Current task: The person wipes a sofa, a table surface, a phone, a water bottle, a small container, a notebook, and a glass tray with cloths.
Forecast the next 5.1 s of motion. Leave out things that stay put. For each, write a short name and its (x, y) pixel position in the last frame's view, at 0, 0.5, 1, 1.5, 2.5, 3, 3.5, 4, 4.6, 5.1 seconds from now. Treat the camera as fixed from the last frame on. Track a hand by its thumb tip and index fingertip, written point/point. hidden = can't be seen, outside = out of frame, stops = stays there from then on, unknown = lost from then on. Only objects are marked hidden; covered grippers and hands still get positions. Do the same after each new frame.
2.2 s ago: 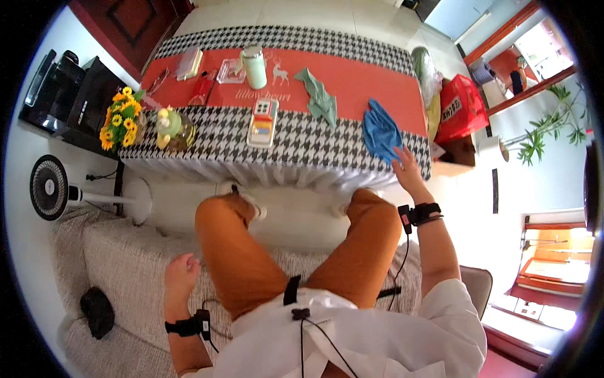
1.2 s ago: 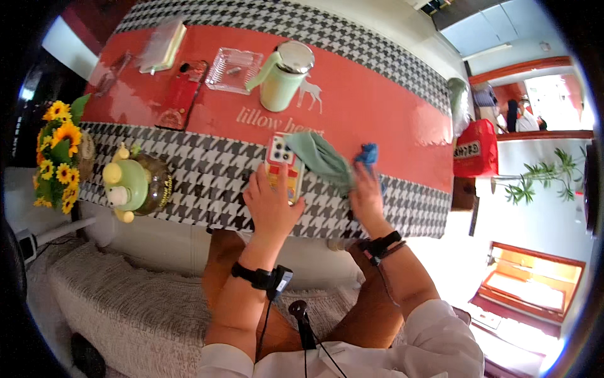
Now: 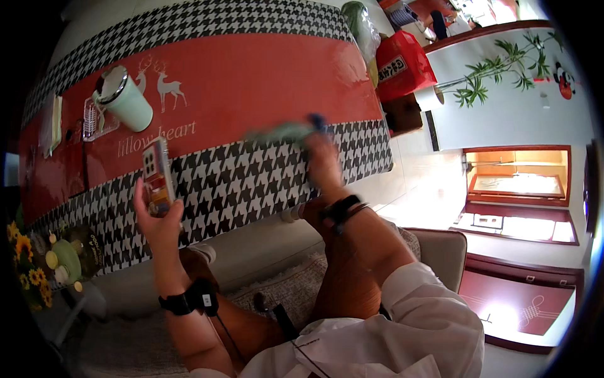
blue cloth: (316, 127) (286, 176) (282, 168) (300, 162) (285, 178) (328, 159) (309, 186) (327, 172) (272, 142) (314, 152)
green cloth: (281, 133) (265, 184) (261, 169) (113, 220) (154, 193) (170, 199) (170, 199) (170, 199) (159, 191) (137, 193)
phone in colorful case: (158, 176) (260, 107) (265, 114) stops
clear plastic table cover: (203, 142) (203, 142) (203, 142) (203, 142) (203, 142) (203, 142) (211, 150) (221, 151) (198, 140) (198, 140)
left hand: (175, 200)/(143, 177) (266, 135)/(253, 100) (289, 200)/(280, 179) (138, 212)/(121, 200) (187, 200)/(162, 186) (228, 211)/(215, 195) (233, 191)/(227, 195) (230, 196)/(227, 198) (185, 206)/(172, 191) (172, 211)/(165, 196)
right hand: (316, 159)/(309, 147) (284, 216)/(272, 201) (273, 208)/(265, 192) (313, 163)/(318, 146) (310, 180)/(312, 159) (329, 174)/(333, 161) (307, 218)/(306, 202) (342, 184)/(338, 171) (301, 169)/(291, 150) (323, 166)/(328, 153)

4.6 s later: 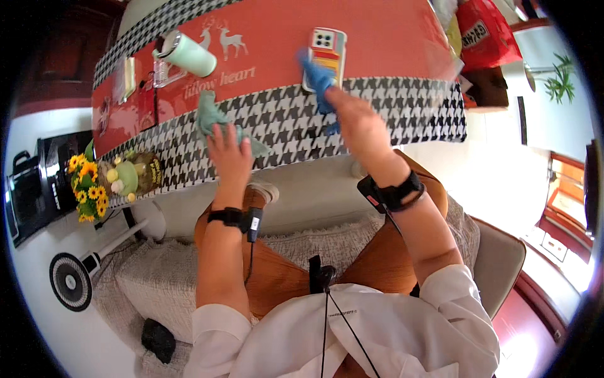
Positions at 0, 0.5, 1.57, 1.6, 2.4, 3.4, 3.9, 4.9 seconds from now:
blue cloth: (319, 83) (382, 103) (363, 169) (359, 178) (314, 253) (373, 324) (367, 314) (386, 352)
green cloth: (217, 123) (200, 126) (175, 161) stops
round water bottle with green lid and yellow handle: (133, 176) (133, 176) (138, 183) (139, 191) (285, 323) (298, 329) (292, 299) (298, 328)
left hand: (244, 140)/(233, 126) (234, 145)/(230, 131) (138, 183)/(118, 186) (137, 190)/(118, 191) (277, 350)/(225, 309) (306, 373)/(269, 306) (278, 337)/(265, 277) (278, 367)/(262, 304)
right hand: (353, 114)/(342, 94) (389, 120)/(397, 109) (392, 149)/(368, 143) (387, 157)/(362, 151) (322, 245)/(278, 255) (336, 350)/(344, 321) (342, 342)/(329, 314) outside/(346, 342)

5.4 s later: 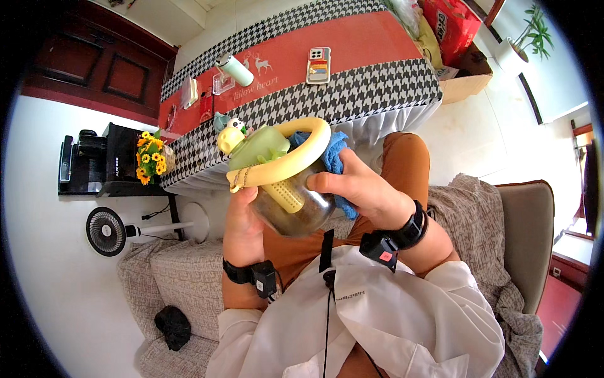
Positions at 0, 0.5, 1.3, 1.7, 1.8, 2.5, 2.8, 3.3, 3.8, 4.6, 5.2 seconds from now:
blue cloth: (335, 159) (339, 144) (318, 155) (322, 166) (328, 162) (352, 117) (310, 138) (320, 155) (329, 152) (323, 144) (329, 145)
round water bottle with green lid and yellow handle: (280, 178) (288, 172) (280, 172) (274, 172) (275, 169) (283, 166) (293, 181) (283, 175) (295, 163) (299, 170) (309, 169)
left hand: (255, 183)/(259, 148) (265, 180)/(268, 145) (263, 175)/(266, 148) (257, 181)/(261, 148) (258, 179)/(260, 146) (277, 182)/(267, 140) (295, 190)/(286, 153) (294, 192)/(282, 152) (318, 187)/(279, 142) (326, 194)/(290, 151) (326, 192)/(291, 151)
right hand: (311, 181)/(299, 158) (305, 155)/(302, 144) (315, 182)/(296, 153) (317, 186)/(300, 157) (315, 183)/(302, 151) (343, 157)/(313, 136) (310, 163)/(297, 159) (299, 197)/(299, 175) (312, 193)/(307, 164) (325, 177)/(316, 159) (318, 177)/(315, 150)

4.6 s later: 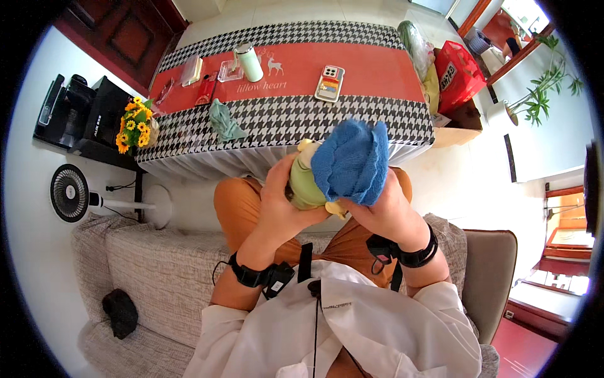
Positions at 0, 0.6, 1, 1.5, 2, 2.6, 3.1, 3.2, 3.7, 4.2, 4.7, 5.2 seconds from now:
blue cloth: (351, 163) (353, 164) (360, 152) (368, 143) (376, 135) (325, 178) (362, 168) (367, 157) (402, 141) (409, 132) (397, 144) (264, 103)
green cloth: (225, 121) (225, 121) (225, 121) (225, 121) (225, 121) (225, 121) (225, 121) (225, 121) (225, 121) (204, 128) (233, 115) (253, 111)
round water bottle with green lid and yellow handle: (308, 180) (321, 182) (318, 169) (333, 167) (325, 180) (304, 156) (329, 168) (335, 160) (387, 113) (402, 104) (379, 94) (379, 94)
left hand: (328, 209)/(304, 160) (328, 207)/(307, 159) (327, 192)/(296, 150) (326, 219)/(285, 152) (325, 224)/(308, 152) (318, 210)/(299, 149) (326, 201)/(311, 147) (329, 195)/(321, 145) (281, 120)/(262, 104) (204, 142)/(203, 139) (248, 134)/(246, 124) (265, 116)/(261, 101)
right hand: (344, 193)/(342, 175) (333, 191)/(337, 166) (342, 174)/(349, 138) (379, 185)/(344, 141) (381, 156)/(363, 135) (309, 195)/(309, 160) (368, 139)/(345, 142) (367, 143)/(354, 140) (417, 114)/(409, 113) (422, 108)/(419, 110) (416, 129)/(397, 127) (267, 100)/(273, 99)

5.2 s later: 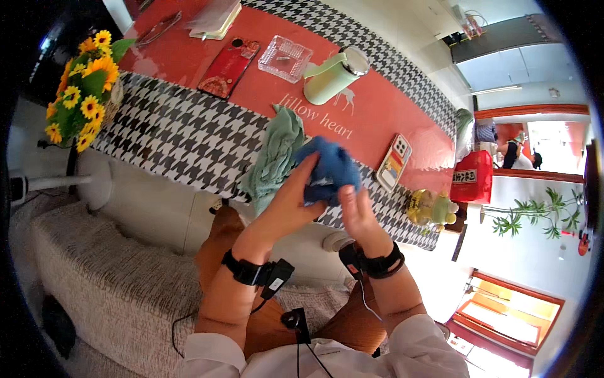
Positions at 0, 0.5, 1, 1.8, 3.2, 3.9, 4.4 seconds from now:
blue cloth: (328, 170) (281, 165) (279, 147) (408, 292) outside (430, 350) (433, 349)
mint green thermos with steel lid: (334, 77) (333, 76) (359, 132) (425, 347) outside outside outside
left hand: (321, 193)/(321, 160) (275, 159)/(286, 159) (281, 154)/(292, 152) (384, 342)/(394, 296) outside/(413, 372) outside/(418, 353) outside/(402, 366)
right hand: (346, 183)/(339, 166) (344, 86)/(351, 77) (366, 146)/(370, 123) (417, 341)/(420, 311) outside/(436, 346) (384, 366)/(427, 367) (403, 374)/(423, 345)

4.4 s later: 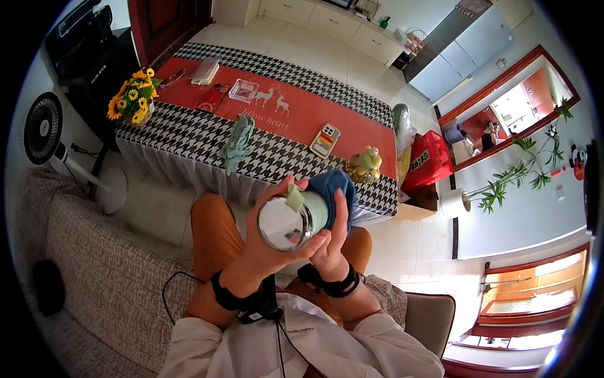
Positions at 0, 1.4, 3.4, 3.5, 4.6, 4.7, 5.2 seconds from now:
blue cloth: (335, 192) (302, 176) (291, 162) (296, 164) (342, 200) (342, 188) (327, 207)
mint green thermos with steel lid: (294, 217) (275, 123) (311, 112) stops
square clear glass tray: (243, 91) (243, 91) (262, 176) (267, 183) (314, 214) (304, 201) (299, 197)
left hand: (315, 240)/(289, 179) (289, 134)/(275, 114) (265, 179)/(264, 181) (269, 185)/(268, 187) (299, 251)/(301, 216) (296, 244)/(297, 210) (284, 239)/(285, 203)
right hand: (319, 227)/(327, 194) (302, 184)/(305, 171) (272, 198)/(277, 173) (276, 198)/(282, 172) (336, 210)/(341, 184) (316, 228)/(338, 196) (294, 253)/(309, 212)

